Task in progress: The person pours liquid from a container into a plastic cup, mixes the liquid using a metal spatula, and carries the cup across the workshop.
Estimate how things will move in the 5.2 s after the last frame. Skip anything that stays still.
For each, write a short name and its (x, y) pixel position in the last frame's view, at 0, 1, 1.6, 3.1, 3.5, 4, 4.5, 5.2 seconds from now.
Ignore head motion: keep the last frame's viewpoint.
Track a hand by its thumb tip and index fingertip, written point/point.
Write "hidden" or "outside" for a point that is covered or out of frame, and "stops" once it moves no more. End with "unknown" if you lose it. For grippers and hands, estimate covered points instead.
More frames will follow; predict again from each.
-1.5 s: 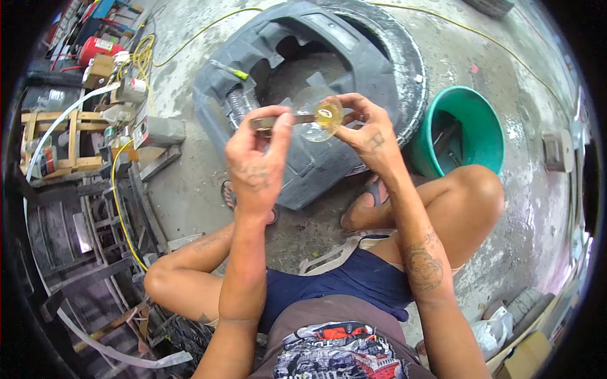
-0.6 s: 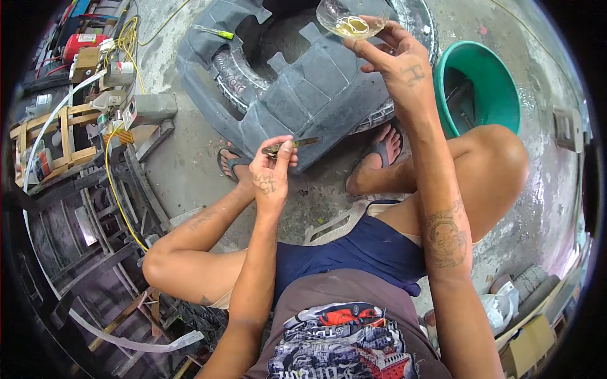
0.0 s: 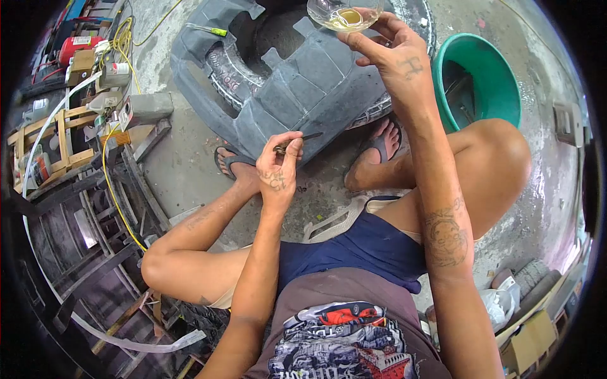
clear plastic cup: (343, 14) (315, 41) (302, 61) (279, 96) (203, 129) (104, 127) (110, 112) (116, 105)
thin metal spatula: (298, 141) (228, 93) (271, 64) (238, 111) (143, 179) (73, 167) (96, 133) (113, 127)
left hand: (297, 141)/(299, 135) (215, 94)/(214, 79) (272, 64)/(271, 54) (243, 115)/(240, 94) (151, 180)/(135, 170) (76, 169)/(74, 160) (96, 136)/(97, 133) (114, 130)/(112, 128)
right hand: (345, 34)/(351, 15) (326, 57)/(329, 37) (311, 71)/(314, 52) (288, 99)/(285, 70) (207, 136)/(199, 102) (107, 127)/(103, 112) (110, 113)/(108, 105) (119, 107)/(114, 102)

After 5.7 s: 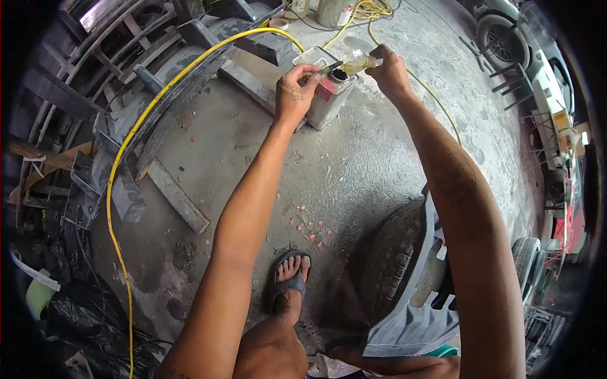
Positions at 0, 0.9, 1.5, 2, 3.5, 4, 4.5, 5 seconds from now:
clear plastic cup: (358, 63) (361, 59) (360, 63) (365, 53) outside outside outside outside
thin metal spatula: (324, 70) (326, 74) (327, 78) (325, 79) hidden hidden outside outside
left hand: (319, 76)/(317, 70) (325, 81)/(322, 74) (325, 83)/(322, 77) (325, 86)/(320, 80) (214, 191)/(213, 171) unknown
right hand: (367, 70)/(371, 54) (368, 64)/(373, 49) (367, 69)/(375, 59) (370, 63)/(378, 54) outside/(457, 374) outside outside outside

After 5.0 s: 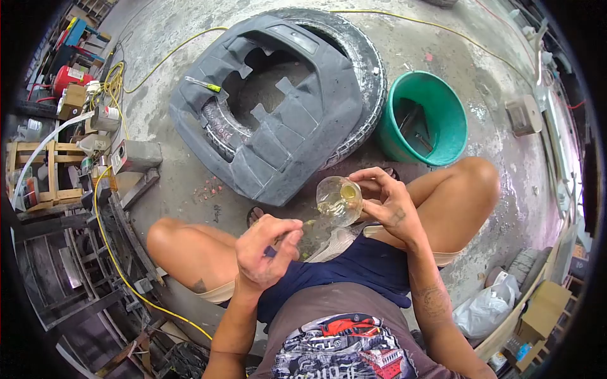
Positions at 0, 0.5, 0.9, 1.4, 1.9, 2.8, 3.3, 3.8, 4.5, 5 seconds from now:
clear plastic cup: (340, 200) (330, 199) (340, 200) (372, 168) (371, 166) (381, 159) stops
thin metal spatula: (300, 227) (295, 207) (283, 204) (278, 178) (283, 178) stops
left hand: (297, 234)/(296, 225) (272, 205)/(280, 199) (259, 204)/(268, 198) (262, 180)/(269, 176) (271, 179)/(276, 176) stops
right hand: (354, 203)/(353, 179) (345, 202)/(343, 180) (353, 210)/(354, 190) (377, 180)/(381, 163) (375, 177)/(381, 160) (380, 174)/(388, 159) stops

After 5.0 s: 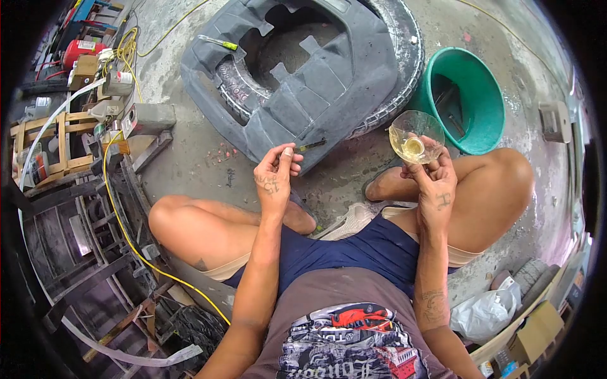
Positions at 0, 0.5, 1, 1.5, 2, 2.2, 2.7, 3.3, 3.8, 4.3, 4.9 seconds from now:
clear plastic cup: (416, 138) (417, 139) (416, 139) (416, 138) (415, 138) (415, 138) (416, 138) (416, 138) (392, 149) (372, 164) (366, 173)
thin metal spatula: (303, 149) (303, 146) (300, 145) (300, 147) (298, 146) (298, 145) (301, 148) (298, 145) (298, 147) (323, 168) (328, 174)
left hand: (288, 149)/(294, 145) (289, 148)/(295, 144) (285, 147)/(291, 143) (285, 149)/(290, 144) (284, 147)/(289, 143) (283, 147)/(289, 142) (286, 149)/(292, 145) (283, 147)/(289, 142) (273, 151)/(281, 141) (313, 173)/(318, 161) (311, 172)/(319, 166)
right hand: (412, 157)/(422, 140) (411, 159)/(422, 139) (411, 158)/(421, 139) (411, 158)/(421, 139) (410, 158)/(420, 139) (411, 158)/(420, 139) (410, 158)/(420, 139) (409, 158)/(419, 139) (399, 162)/(406, 140) (386, 172)/(391, 148) (386, 176)/(388, 153)

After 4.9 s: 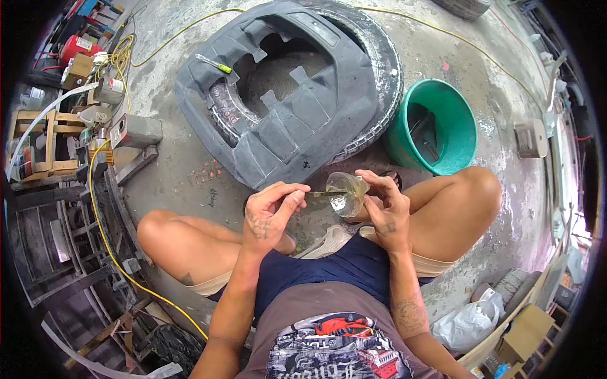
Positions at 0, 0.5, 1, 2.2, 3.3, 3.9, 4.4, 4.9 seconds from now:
clear plastic cup: (346, 194) (353, 199) (369, 193) (373, 201) (375, 198) (372, 191) (377, 195) (380, 196)
thin metal spatula: (313, 194) (314, 196) (328, 188) (334, 199) (329, 204) (336, 213) (342, 221) (334, 224)
left hand: (298, 193)/(305, 187) (301, 193)/(309, 188) (314, 193)/(323, 187) (319, 195)/(327, 192) (314, 197)/(321, 195) (322, 216)/(328, 207) (331, 229)/(331, 220) (327, 232)/(325, 223)
right hand: (364, 197)/(366, 176) (371, 202)/(373, 179) (388, 198)/(388, 176) (392, 202)/(392, 172) (394, 201)/(391, 172) (392, 199)/(391, 174) (396, 204)/(398, 178) (399, 207)/(404, 178)

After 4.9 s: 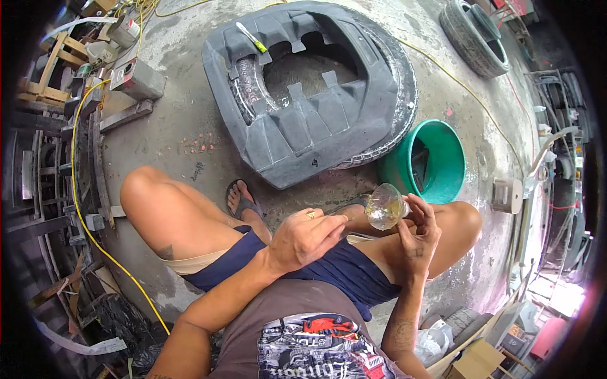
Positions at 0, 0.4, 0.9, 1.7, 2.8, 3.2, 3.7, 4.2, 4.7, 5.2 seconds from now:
clear plastic cup: (386, 207) (385, 205) (382, 205) (381, 203) (386, 204) (376, 204) (354, 200) (352, 199) (356, 197) (373, 191)
thin metal spatula: (349, 222) (343, 214) (340, 210) (344, 211) (329, 198) (337, 189) (340, 191) (330, 189) (330, 182) (317, 176)
left hand: (339, 228)/(343, 219) (331, 223)/(336, 215) (327, 219)/(332, 211) (330, 223)/(335, 213) (318, 207)/(320, 200) (325, 189)/(328, 180) (330, 187)/(333, 181) (319, 177)/(324, 177) (316, 169)/(323, 169) (299, 164)/(307, 164)
right hand: (400, 220)/(412, 196) (398, 221)/(411, 194) (394, 222)/(408, 193) (392, 220)/(404, 194) (397, 217)/(408, 194) (374, 212)/(387, 188) (360, 210)/(374, 188) (362, 209)/(374, 188) (364, 208)/(376, 187) (377, 204)/(387, 186)

